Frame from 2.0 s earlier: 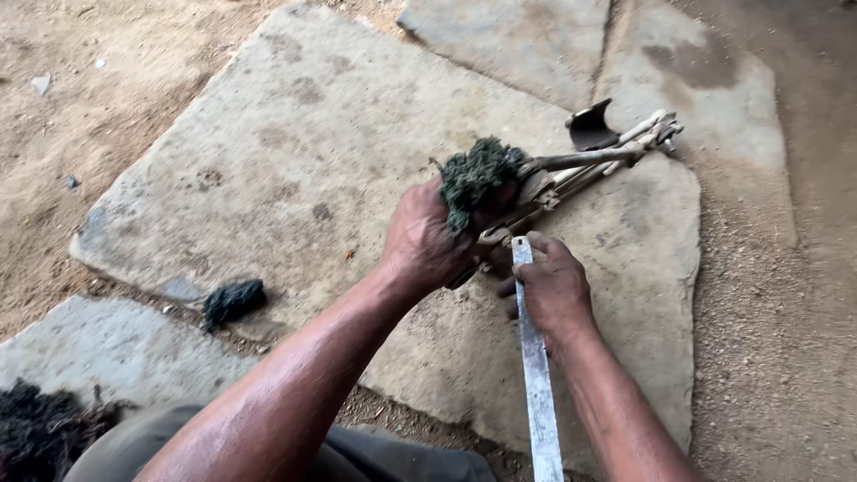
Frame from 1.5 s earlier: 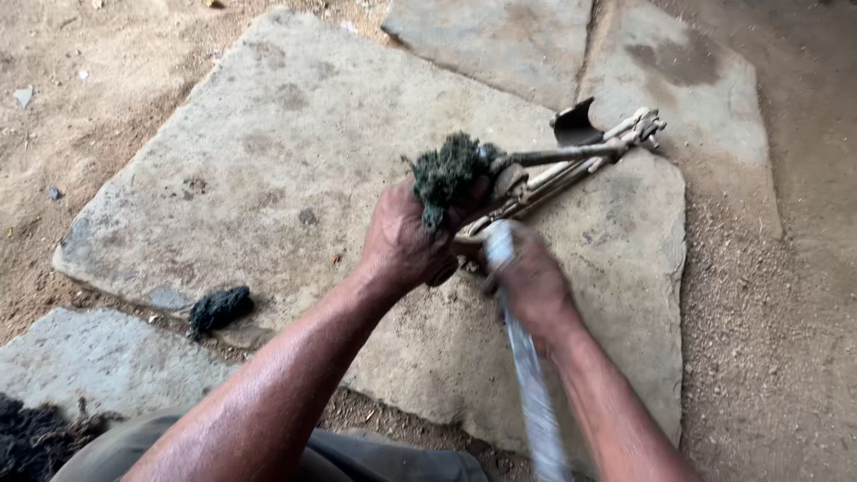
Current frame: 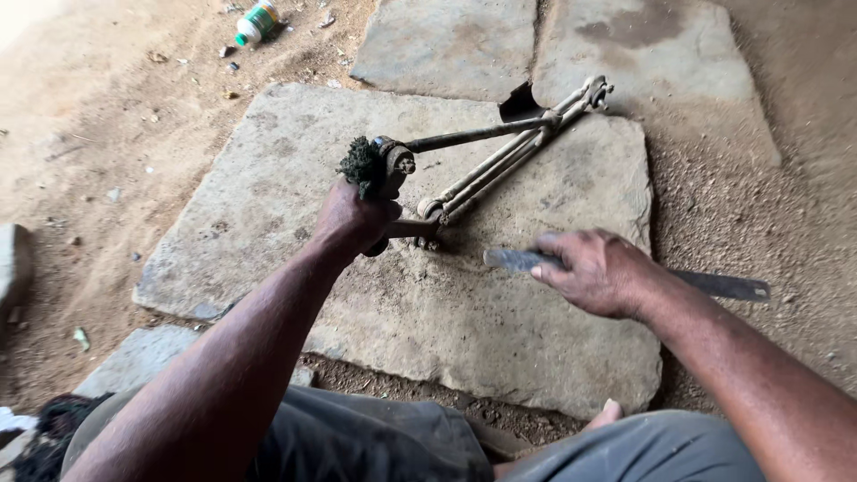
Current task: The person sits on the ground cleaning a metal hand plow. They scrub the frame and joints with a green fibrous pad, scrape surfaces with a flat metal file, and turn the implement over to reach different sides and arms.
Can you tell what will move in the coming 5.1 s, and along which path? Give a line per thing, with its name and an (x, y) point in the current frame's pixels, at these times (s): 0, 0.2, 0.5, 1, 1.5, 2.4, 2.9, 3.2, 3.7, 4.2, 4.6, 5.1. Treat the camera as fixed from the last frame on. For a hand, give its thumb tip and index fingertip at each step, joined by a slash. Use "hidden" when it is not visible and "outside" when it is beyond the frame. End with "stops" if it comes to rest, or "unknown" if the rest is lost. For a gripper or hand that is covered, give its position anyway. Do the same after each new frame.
metal hand plow frame with jointed rods: (482, 171) (476, 175) (472, 174) (475, 172) (480, 172) (466, 160) (469, 162) (468, 163) (468, 165) (459, 165) (461, 160) (466, 159)
green fibrous scrub pad: (362, 165) (356, 167) (340, 160) (341, 159) (360, 162) (367, 173) (368, 180) (370, 180) (359, 179) (348, 174) (351, 177) (361, 192)
flat metal file blade: (627, 274) (614, 265) (602, 257) (615, 269) (631, 291) (450, 340) (450, 341) (452, 332) (431, 291) (469, 334) (444, 260) (518, 281)
left hand: (395, 209)/(392, 196) (387, 207)/(382, 195) (386, 194)/(377, 171) (389, 197)/(370, 175) (403, 205)/(389, 202) (418, 193)/(420, 182) (417, 208)/(423, 184) (422, 204)/(421, 197) (414, 185)/(402, 181) (399, 175)/(395, 183) (388, 169)/(392, 199) (403, 186)/(400, 218)
right hand: (538, 273)/(539, 261) (520, 259)/(520, 247) (507, 247)/(505, 233) (514, 259)/(514, 229) (533, 279)/(527, 248) (443, 268)/(453, 243) (443, 259)/(447, 238) (441, 243)/(444, 238) (426, 247)/(412, 233) (433, 246)/(426, 229) (440, 242)/(426, 234) (451, 233)/(447, 231)

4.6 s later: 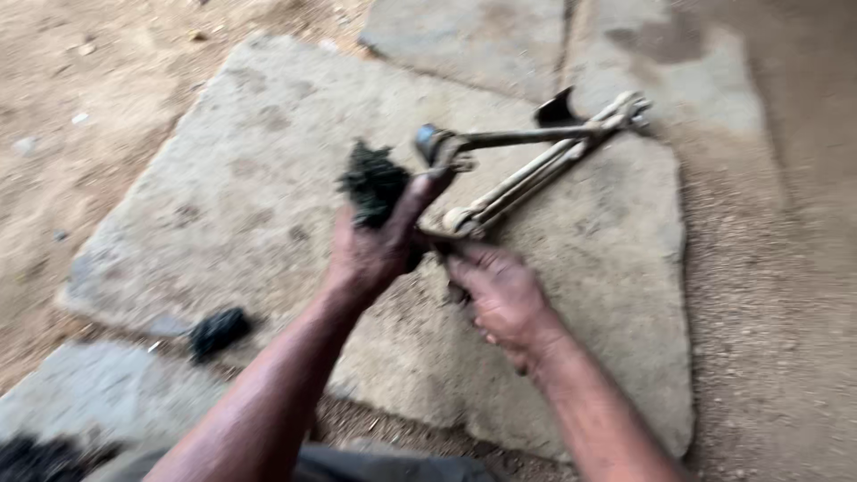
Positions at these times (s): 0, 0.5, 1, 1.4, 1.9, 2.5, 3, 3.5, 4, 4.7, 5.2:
metal hand plow frame with jointed rods: (509, 181) (519, 182) (522, 185) (524, 183) (521, 179) (517, 180) (514, 179) (520, 174) (527, 175) (528, 174) (521, 171)
green fibrous scrub pad: (372, 183) (385, 204) (391, 214) (399, 214) (399, 206) (399, 205) (393, 196) (401, 199) (419, 208) stops
flat metal file blade: (462, 284) (539, 313) (544, 313) (539, 321) (491, 245) (484, 236) (629, 308) (627, 257) (632, 264) (626, 224) (626, 195)
left hand: (424, 182)/(416, 213) (441, 205)/(427, 239) (447, 219)/(433, 238) (451, 221)/(443, 233) (453, 210)/(431, 232) (456, 205)/(436, 222) (452, 196)/(433, 227) (459, 203)/(437, 235) (477, 213)/(453, 241) stops
right hand: (460, 264)/(442, 251) (470, 253)/(461, 247) (479, 260)/(460, 255) (470, 255)/(460, 250) (519, 256)/(515, 251) (494, 243)/(490, 251) (528, 256)/(525, 250) (511, 228)/(528, 238) (510, 231)/(523, 240) (510, 232)/(502, 232) (552, 235)/(550, 230)

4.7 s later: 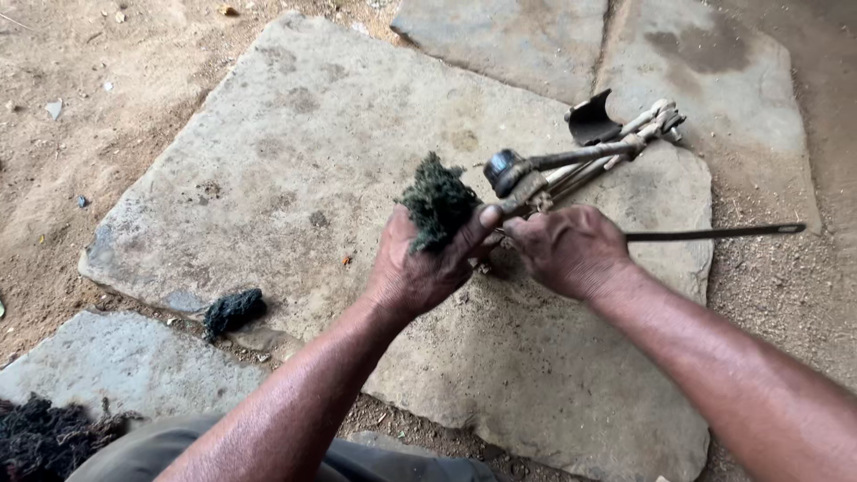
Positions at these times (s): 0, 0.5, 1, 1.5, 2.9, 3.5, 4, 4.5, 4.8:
metal hand plow frame with jointed rods: (562, 177) (555, 173) (560, 174) (561, 176) (555, 175) (560, 178) (536, 188) stops
green fibrous scrub pad: (438, 201) (441, 202) (445, 203) (446, 203) (437, 195) (440, 201) (396, 170) (414, 176) (415, 172)
flat metal file blade: (652, 236) (652, 206) (647, 245) (650, 268) (510, 239) (506, 247) (632, 329) (631, 320) (621, 323)
left hand: (500, 211)/(478, 236) (501, 211)/(475, 233) (504, 212)/(478, 235) (505, 211)/(480, 241) (498, 207)/(467, 229) (504, 211)/(473, 237) (454, 177)/(438, 205) (467, 187)/(448, 210) (473, 182)/(448, 211)
right hand: (531, 234)/(522, 234) (572, 241)/(569, 235) (505, 222)/(515, 221) (516, 225)/(534, 236) (516, 245)/(532, 260) (507, 247)/(526, 271) (634, 334)/(639, 345) (636, 333)/(640, 336) (627, 340)/(632, 330)

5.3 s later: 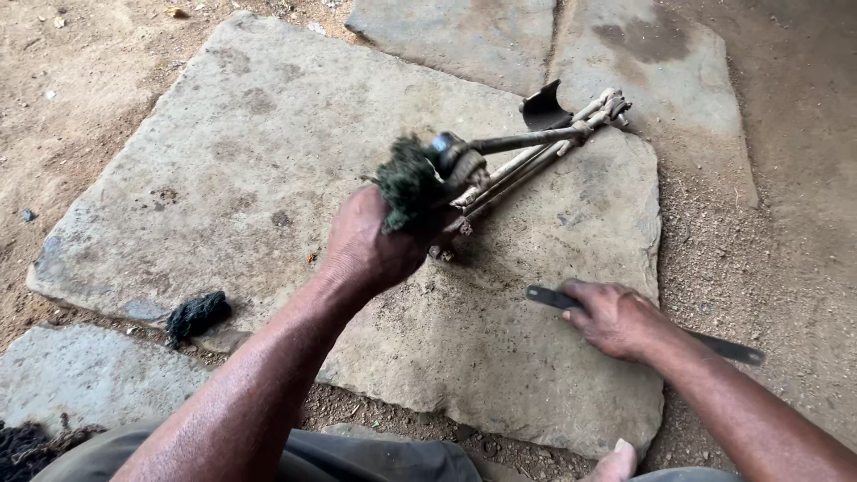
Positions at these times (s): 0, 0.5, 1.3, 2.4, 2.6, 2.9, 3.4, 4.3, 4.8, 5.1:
metal hand plow frame with jointed rods: (506, 171) (514, 164) (493, 175) (508, 167) (495, 170) (507, 165) (508, 166) (483, 155) stops
green fibrous scrub pad: (410, 182) (429, 196) (551, 226) (452, 245) (511, 204) (455, 244) (470, 228) (432, 215) (410, 217) (427, 248)
flat metal file blade: (645, 325) (574, 317) stops
left hand: (451, 214)/(434, 216) (442, 228)/(415, 227) (443, 210)/(415, 169) (460, 220)/(422, 168) (448, 199)/(408, 154) (452, 216)/(419, 168) (461, 213)/(426, 166) (372, 144)/(371, 138) (385, 154)/(381, 146) (387, 157)/(385, 143)
right hand: (567, 317)/(567, 299) (459, 268)/(461, 221) (553, 221)/(579, 201) (464, 216)/(459, 230) (527, 201)/(512, 206) (463, 230)/(459, 227) (480, 219)/(466, 221) (421, 233)/(416, 203) (403, 217)/(398, 214) (419, 256)/(429, 237)

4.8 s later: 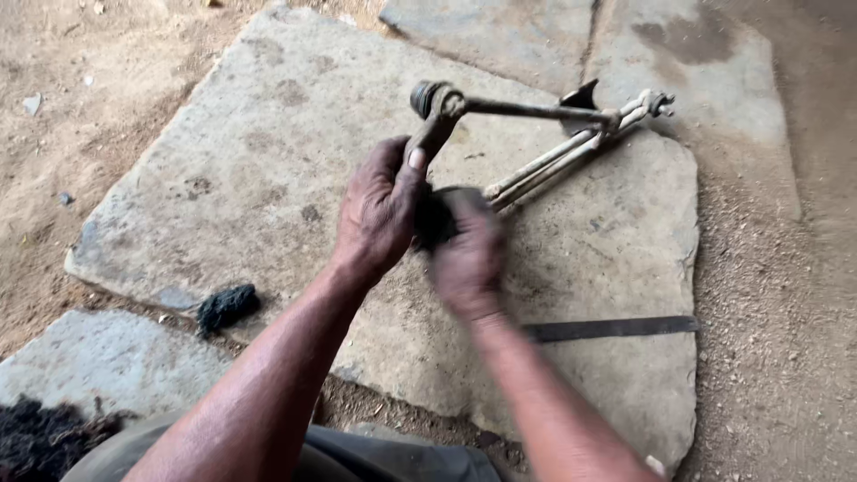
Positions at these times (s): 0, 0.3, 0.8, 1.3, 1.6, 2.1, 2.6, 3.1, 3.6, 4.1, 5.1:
metal hand plow frame with jointed rods: (522, 158) (520, 156) (526, 159) (531, 164) (531, 161) (538, 167) (522, 159) (527, 160) (531, 162) (527, 166) (545, 163)
green fibrous scrub pad: (439, 217) (452, 248) (478, 208) (521, 213) (489, 208) (513, 230) (489, 243) (468, 235) (487, 269) (655, 241) (628, 265)
flat metal file blade: (605, 328) (605, 328) (605, 328) (605, 328) (605, 328) (605, 328) (605, 328) (605, 328) (605, 328) (605, 328) (534, 248)
left hand: (419, 153)/(414, 144) (421, 156)/(418, 141) (438, 176)/(432, 157) (451, 191)/(440, 167) (443, 187)/(436, 165) (457, 202)/(449, 177) (429, 169)/(421, 151) (435, 176)/(426, 159) (444, 184)/(436, 164) (442, 182)/(428, 162) (468, 265)/(448, 205)
right hand: (433, 217)/(428, 213) (444, 256)/(456, 238) (488, 209)/(485, 210) (539, 198)/(542, 205) (485, 210)/(504, 197) (514, 230)/(522, 231) (495, 249)/(500, 226) (482, 235)/(471, 233) (504, 261)/(488, 267) (663, 220)/(652, 220) (542, 265)/(537, 241)

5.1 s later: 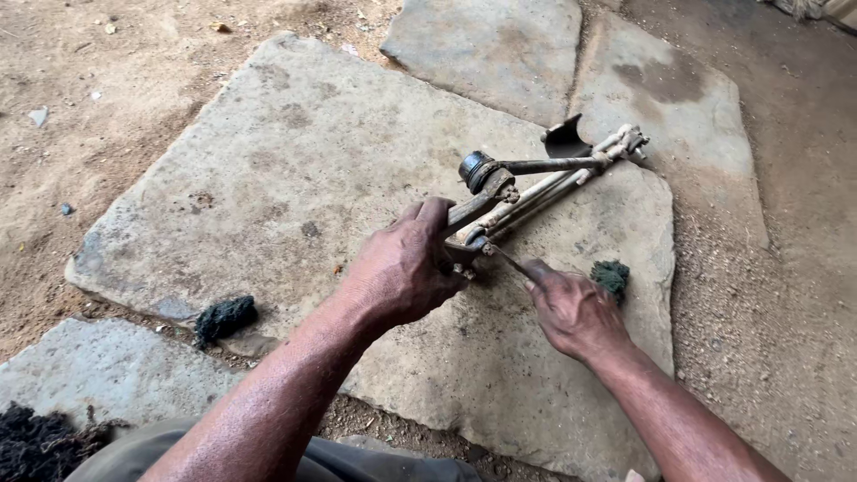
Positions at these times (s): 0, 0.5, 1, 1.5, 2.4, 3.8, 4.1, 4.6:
flat metal file blade: (522, 268) (505, 252) (500, 247) (595, 317) (515, 247) (608, 217) (599, 207) (608, 180)
left hand: (461, 282)/(442, 225) (461, 301)/(448, 246) (460, 302)/(450, 241) (464, 306)/(452, 245) (460, 298)/(457, 231) (466, 303)/(459, 239) stops
right hand: (530, 284)/(525, 262) (528, 281)/(514, 241) (529, 285)/(514, 247) (523, 263)/(518, 244) (517, 261)/(518, 261) (531, 240)/(549, 245) (527, 242)/(545, 238) (545, 235)/(545, 232)

